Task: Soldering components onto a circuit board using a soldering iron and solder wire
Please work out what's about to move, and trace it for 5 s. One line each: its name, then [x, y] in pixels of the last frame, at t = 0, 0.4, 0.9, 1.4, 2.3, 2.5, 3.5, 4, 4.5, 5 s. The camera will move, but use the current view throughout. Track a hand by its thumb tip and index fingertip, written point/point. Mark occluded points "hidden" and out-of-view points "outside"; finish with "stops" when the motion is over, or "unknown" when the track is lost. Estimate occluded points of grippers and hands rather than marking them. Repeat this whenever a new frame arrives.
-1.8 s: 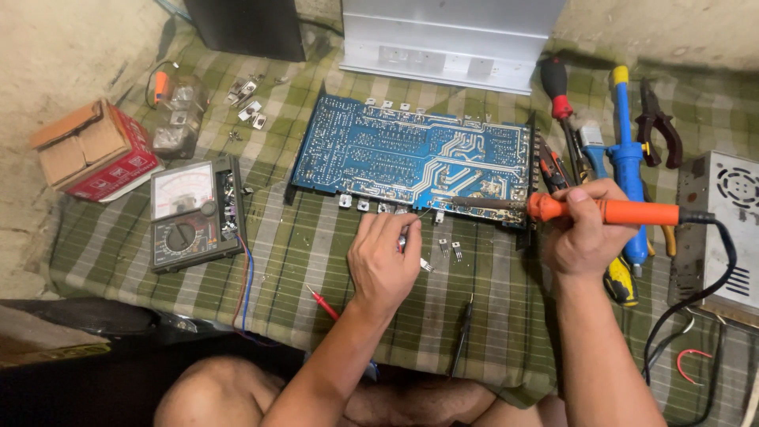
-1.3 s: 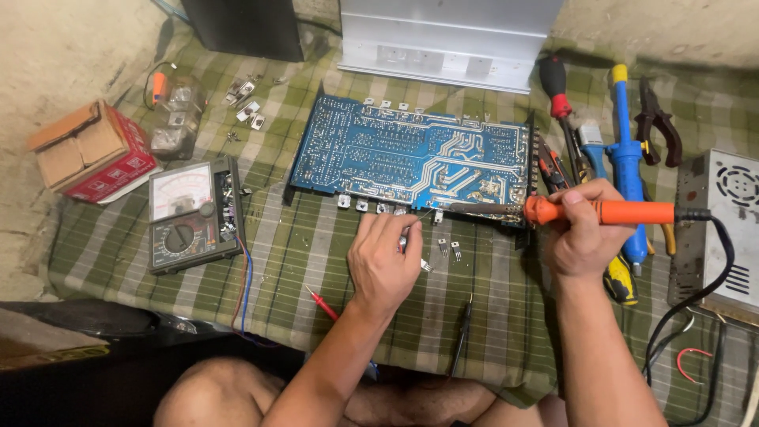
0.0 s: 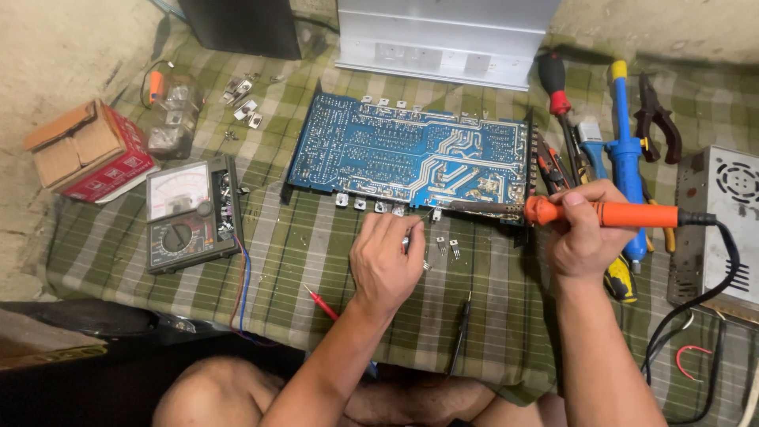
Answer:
orange soldering iron: [553, 211] [550, 212] [549, 213] [548, 211] [547, 213] [547, 213] [547, 215] [552, 214] [567, 205] [616, 181]
red solder wire spool: [406, 241] [407, 240] [408, 239] [409, 237] [411, 237] [411, 237] [412, 237] [411, 237] [402, 238] [337, 240]
left hand: [419, 223]/[419, 221] [418, 222]/[419, 221] [419, 220]/[421, 219] [421, 219]/[422, 219] [421, 218]/[423, 218] [421, 217]/[423, 218] [422, 218]/[424, 217] [422, 217]/[423, 215] [415, 220]/[415, 217] [287, 199]/[269, 202]
right hand: [573, 196]/[562, 205] [569, 197]/[560, 205] [568, 198]/[558, 207] [569, 197]/[561, 204] [566, 198]/[554, 204] [567, 199]/[556, 204] [567, 201]/[558, 208] [573, 202]/[563, 206] [593, 192]/[585, 200] [650, 171]/[628, 180]

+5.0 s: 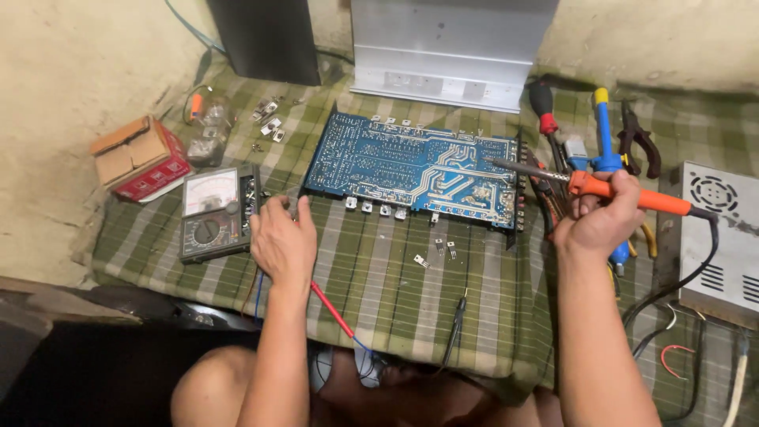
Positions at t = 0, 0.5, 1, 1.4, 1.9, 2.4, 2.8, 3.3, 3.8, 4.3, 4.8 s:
orange soldering iron: [593, 186] [594, 184] [600, 183] [719, 193] outside outside outside outside hidden hidden hidden
red solder wire spool: [347, 235] [293, 237] stops
dark-handled pliers: [634, 134] [634, 134] [634, 134] [634, 134] [634, 134] [634, 134] [636, 125] [652, 110] [526, 167] [523, 171] [522, 172]
small metal-tab transistor: [421, 261] [421, 261] [435, 255] hidden hidden hidden hidden [478, 142] stops
left hand: [305, 197]/[290, 201] [414, 264]/[417, 240] [436, 262]/[434, 254] [429, 261]/[431, 248] [413, 264]/[412, 251] [431, 253]/[430, 237] [487, 145]/[481, 131] [482, 151]/[479, 144] stops
right hand: [621, 176]/[602, 184] [625, 175]/[603, 182] [628, 174]/[609, 181] [758, 197]/[742, 202] outside [644, 177]/[639, 166] [620, 143]/[637, 131] [644, 127]/[649, 137] [520, 187]/[534, 191] stops

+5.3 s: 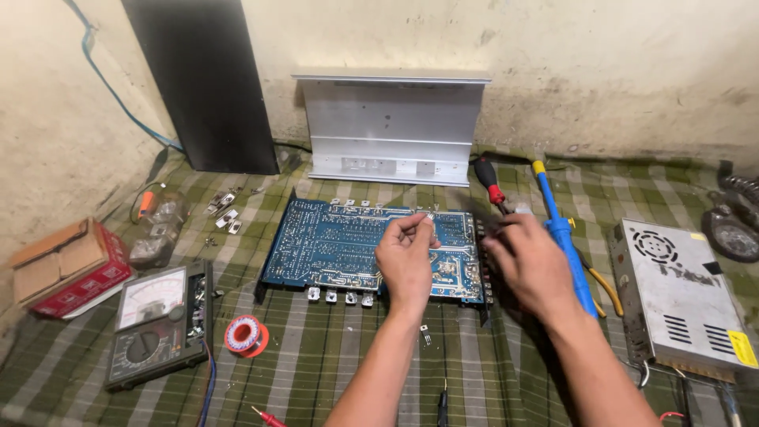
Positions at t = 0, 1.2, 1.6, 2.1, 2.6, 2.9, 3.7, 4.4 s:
dark-handled pliers: [493, 225] [561, 239] stops
small metal-tab transistor: [429, 217] [422, 310] [416, 282] stops
left hand: [431, 223]/[427, 217] [428, 322]/[420, 305] [420, 293]/[414, 280] [424, 287]/[418, 277] stops
right hand: [488, 241]/[504, 239] [492, 286]/[487, 248] stops

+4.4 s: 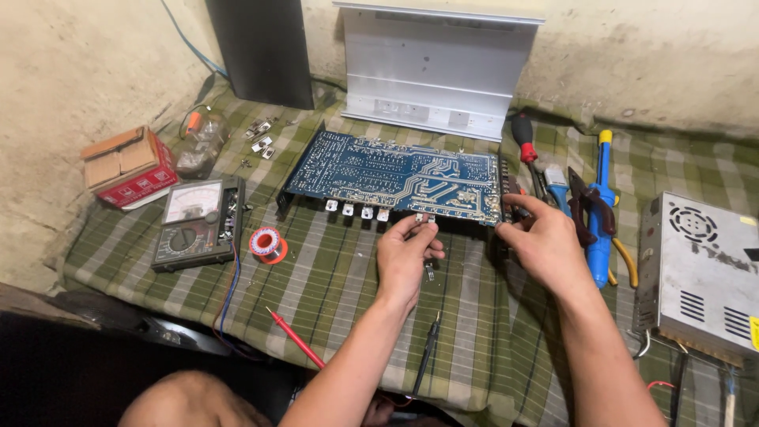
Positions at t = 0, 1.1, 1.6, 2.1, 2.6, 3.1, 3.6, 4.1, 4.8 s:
left hand: [433, 226]/[430, 217] [431, 235]/[426, 233] [427, 236]/[422, 233] [426, 237]/[423, 237] [428, 233]/[425, 233] [429, 236]/[422, 234] [428, 236]/[422, 234] [425, 237]/[425, 234] [418, 233]/[425, 235]
right hand: [501, 231]/[503, 202] [497, 235]/[498, 208] [470, 244]/[466, 211] [448, 236]/[448, 225] [450, 235]/[446, 225] [450, 235]/[446, 225] [448, 234]/[445, 224] [433, 238]/[436, 223] [427, 231]/[428, 214]

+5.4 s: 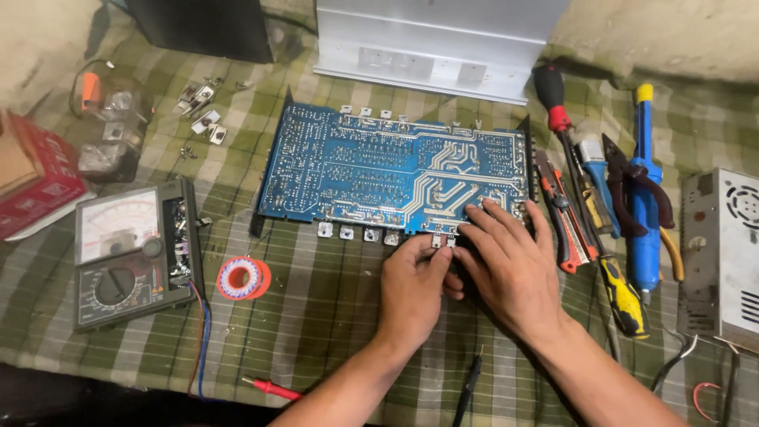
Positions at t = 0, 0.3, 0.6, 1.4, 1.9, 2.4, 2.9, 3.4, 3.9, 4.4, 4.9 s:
orange soldering iron: hidden hidden outside outside outside [624, 251] [614, 251] [612, 252] [615, 251] [612, 254] [633, 242]
left hand: [447, 247]/[452, 242] [449, 248]/[452, 242] [447, 250]/[453, 254] [454, 247]/[459, 257] [459, 251]/[463, 262] stops
right hand: [453, 248]/[460, 228] [453, 248]/[460, 229] [460, 252]/[469, 234] outside outside [649, 238]/[618, 232] [641, 239]/[611, 231] [636, 240]/[609, 232] [639, 244]/[611, 234] [634, 245]/[608, 234] [659, 233]/[629, 223]

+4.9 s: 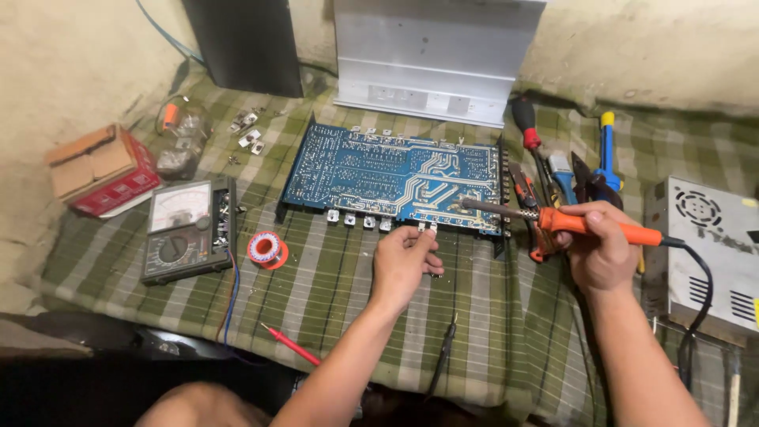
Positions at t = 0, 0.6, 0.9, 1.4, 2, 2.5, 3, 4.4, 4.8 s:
orange soldering iron: [563, 221] [564, 215] [565, 214] [564, 211] [550, 167] [544, 205] [539, 210] stops
red solder wire spool: [267, 249] [267, 249] [267, 249] [271, 243] [398, 188] [405, 211] stops
left hand: [432, 234]/[436, 243] [432, 235]/[434, 244] [425, 245]/[430, 245] [288, 250]/[255, 233] [409, 180]/[408, 178] [414, 202]/[411, 204] [410, 203]/[410, 205] stops
right hand: [589, 217]/[569, 213] [592, 210]/[568, 207] [596, 208]/[571, 205] [599, 208]/[576, 203] [567, 161]/[566, 168] [565, 186]/[564, 201] [559, 191]/[556, 203] [551, 192]/[551, 205] [551, 190]/[551, 204]

